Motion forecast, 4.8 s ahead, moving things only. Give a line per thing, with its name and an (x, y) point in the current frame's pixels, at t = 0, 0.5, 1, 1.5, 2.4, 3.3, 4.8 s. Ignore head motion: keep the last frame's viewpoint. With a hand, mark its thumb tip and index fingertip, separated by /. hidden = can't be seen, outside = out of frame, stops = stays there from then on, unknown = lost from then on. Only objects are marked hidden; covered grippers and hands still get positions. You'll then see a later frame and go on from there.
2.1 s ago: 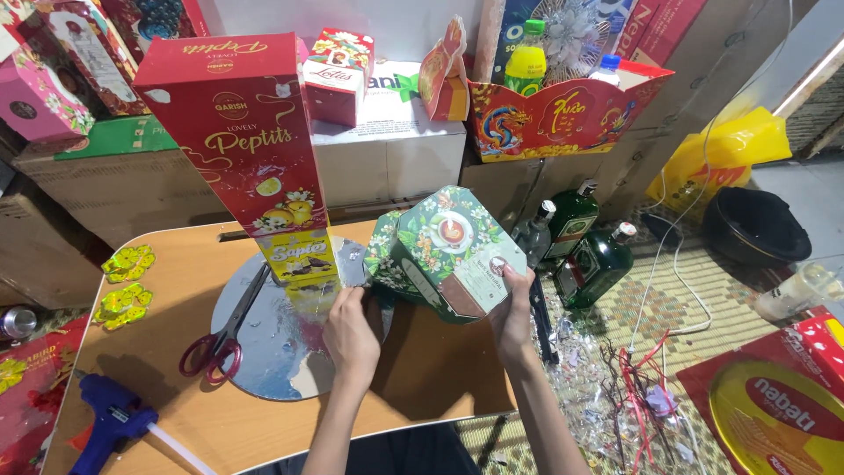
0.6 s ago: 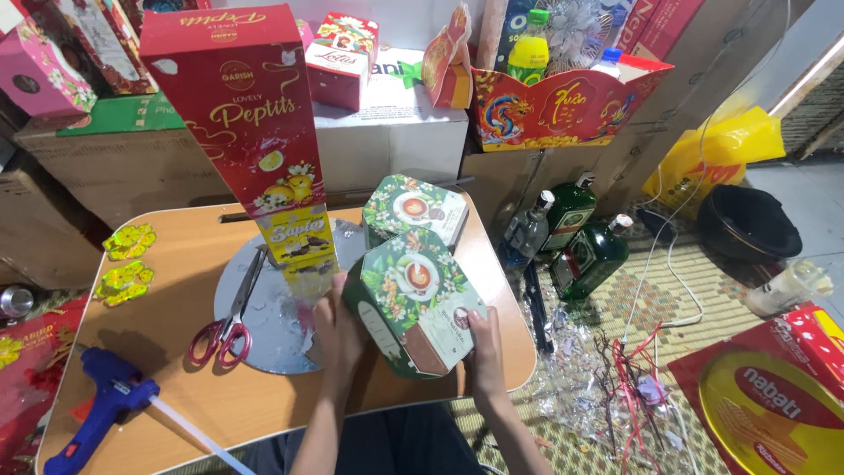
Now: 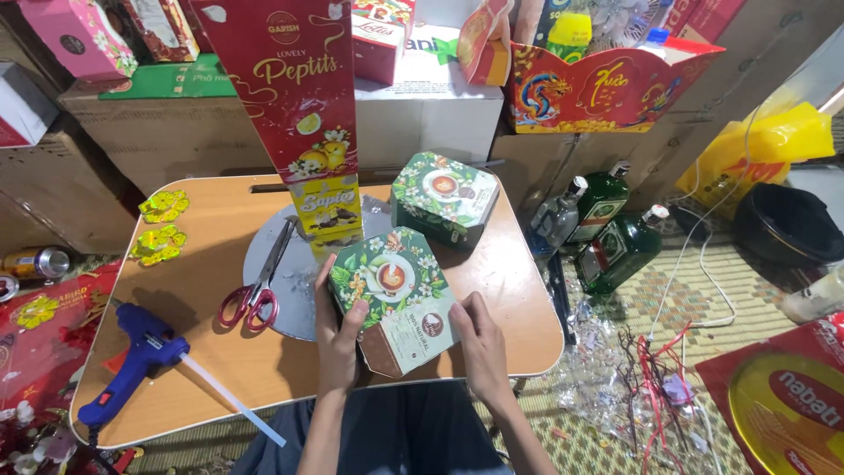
green octagonal coffee box: (397, 301) (390, 302) (392, 296) (352, 271) (353, 271) (351, 268) (384, 253)
left hand: (365, 306)/(337, 257) (355, 304)/(329, 257) (352, 301)/(334, 259) (331, 320)/(281, 277) (322, 312)/(296, 290) (318, 306)/(292, 289) (350, 311)/(347, 275)
right hand: (456, 308)/(454, 325) (434, 341)/(445, 307) (399, 350)/(409, 329) (370, 337)/(366, 322) (382, 326)/(391, 303) (502, 312)/(526, 282) (416, 311)/(445, 259)

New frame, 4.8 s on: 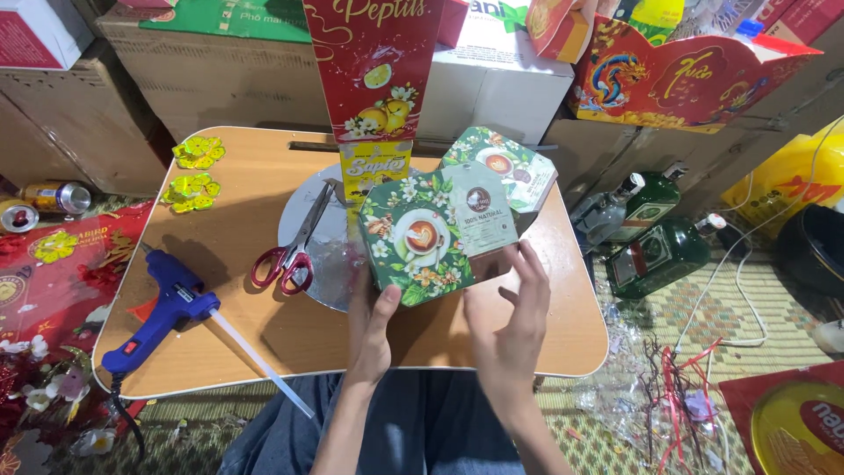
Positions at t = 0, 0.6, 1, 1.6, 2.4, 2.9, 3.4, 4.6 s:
left hand: (397, 289)/(391, 251) (399, 289)/(393, 261) (405, 291)/(401, 266) (405, 290)/(400, 266) (401, 288)/(395, 260) (409, 292)/(395, 257) (410, 287)/(399, 265) (414, 286)/(404, 276)
right hand: (466, 297)/(506, 246) (440, 306)/(446, 280) (446, 305)/(448, 306) (443, 314)/(468, 281) (519, 320)/(522, 306) (725, 379)/(748, 367) (529, 328)/(541, 314) (422, 306)/(435, 290)

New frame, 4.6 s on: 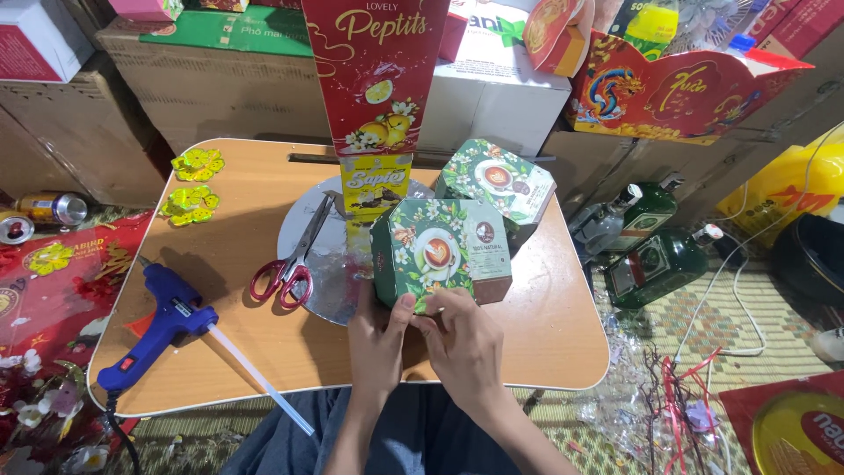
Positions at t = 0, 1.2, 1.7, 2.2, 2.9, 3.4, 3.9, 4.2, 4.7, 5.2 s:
right hand: (420, 318)/(433, 301) (417, 324)/(432, 296) (418, 312)/(428, 304) (422, 318)/(433, 311) (426, 318)/(436, 310) (478, 315)/(488, 305) (718, 335)/(721, 332) (547, 319)/(535, 318) (423, 328)/(418, 321) (429, 318)/(424, 302)

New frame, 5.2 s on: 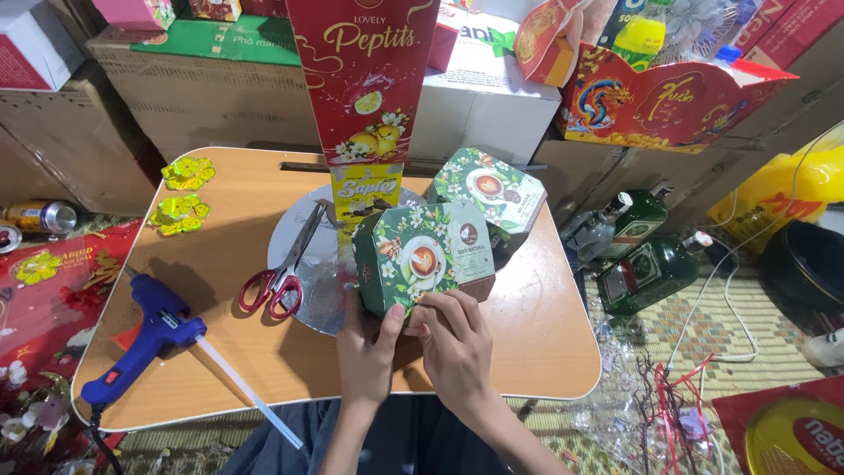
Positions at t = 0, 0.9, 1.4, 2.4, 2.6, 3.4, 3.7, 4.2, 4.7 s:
green octagonal coffee box: (423, 260) (426, 257) (450, 289) (437, 275) (434, 277) (437, 291) (439, 292) stops
left hand: (400, 311)/(387, 287) (400, 311)/(389, 289) (388, 330)/(394, 288) (405, 313)/(359, 262) (401, 312)/(364, 265) (395, 307)/(372, 267) (394, 308)/(374, 268) stops
right hand: (422, 326)/(417, 311) (408, 324)/(420, 277) (480, 271)/(503, 230) (480, 308)/(482, 308) (467, 332)/(487, 308) (436, 368)/(447, 356) (428, 373)/(432, 343) (421, 375)/(438, 352) (418, 376)/(451, 364)

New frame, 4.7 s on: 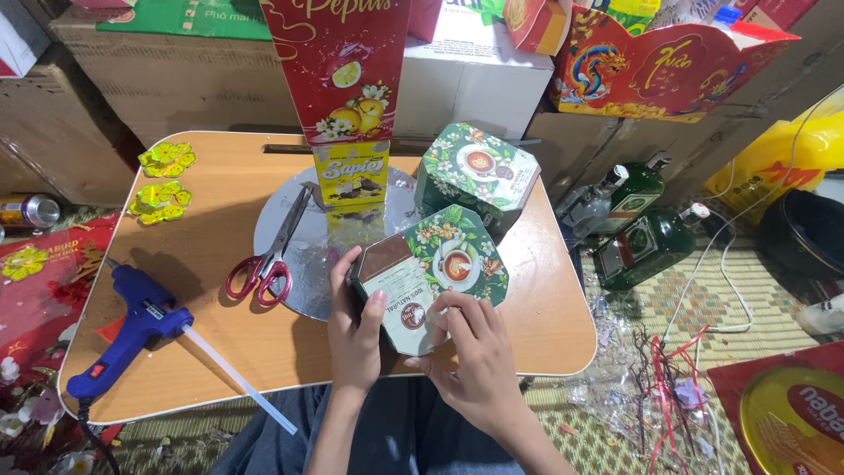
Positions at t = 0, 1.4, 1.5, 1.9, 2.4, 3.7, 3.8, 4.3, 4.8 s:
left hand: (379, 298)/(361, 251) (384, 299)/(365, 251) (384, 298)/(365, 251) (381, 299)/(364, 251) (382, 297)/(362, 251) (381, 300)/(368, 251) (381, 300)/(368, 250) (374, 292)/(367, 250) (334, 280)/(374, 264)
right hand: (407, 359)/(441, 346) (490, 322)/(490, 294) (458, 335)/(462, 314) (420, 366)/(434, 310) (436, 336)/(448, 336) (413, 366)/(451, 312) (409, 367)/(448, 309) (417, 367)/(431, 310) (438, 347)/(466, 280)

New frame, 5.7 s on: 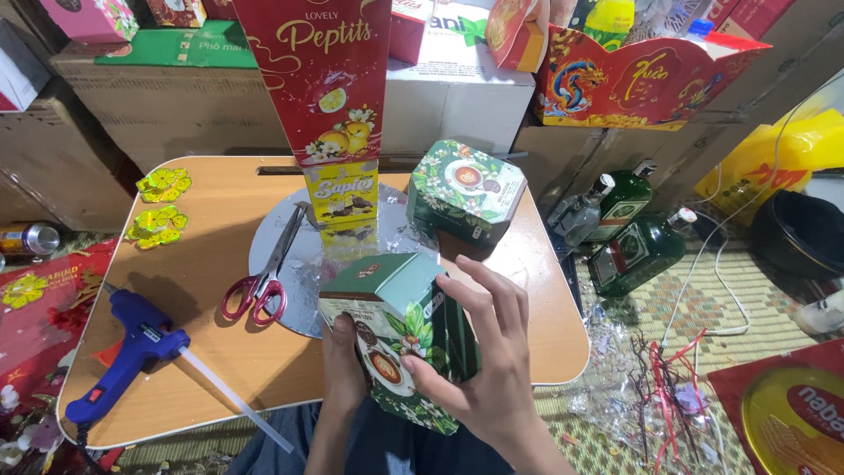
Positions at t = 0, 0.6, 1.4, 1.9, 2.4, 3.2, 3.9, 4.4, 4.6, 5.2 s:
left hand: (339, 318)/(354, 293) (346, 332)/(363, 297) (337, 323)/(363, 305) (337, 322)/(364, 309) (335, 328)/(355, 297) (336, 322)/(370, 315) (338, 320)/(369, 320) stops
right hand: (406, 358)/(439, 281) (394, 377)/(448, 310) (437, 323)/(443, 304) (446, 320)/(455, 312) (438, 329)/(441, 321) (531, 297)/(536, 286) (684, 290)/(705, 293) (389, 369)/(407, 337) (397, 351)/(416, 324) (419, 341)/(416, 336)

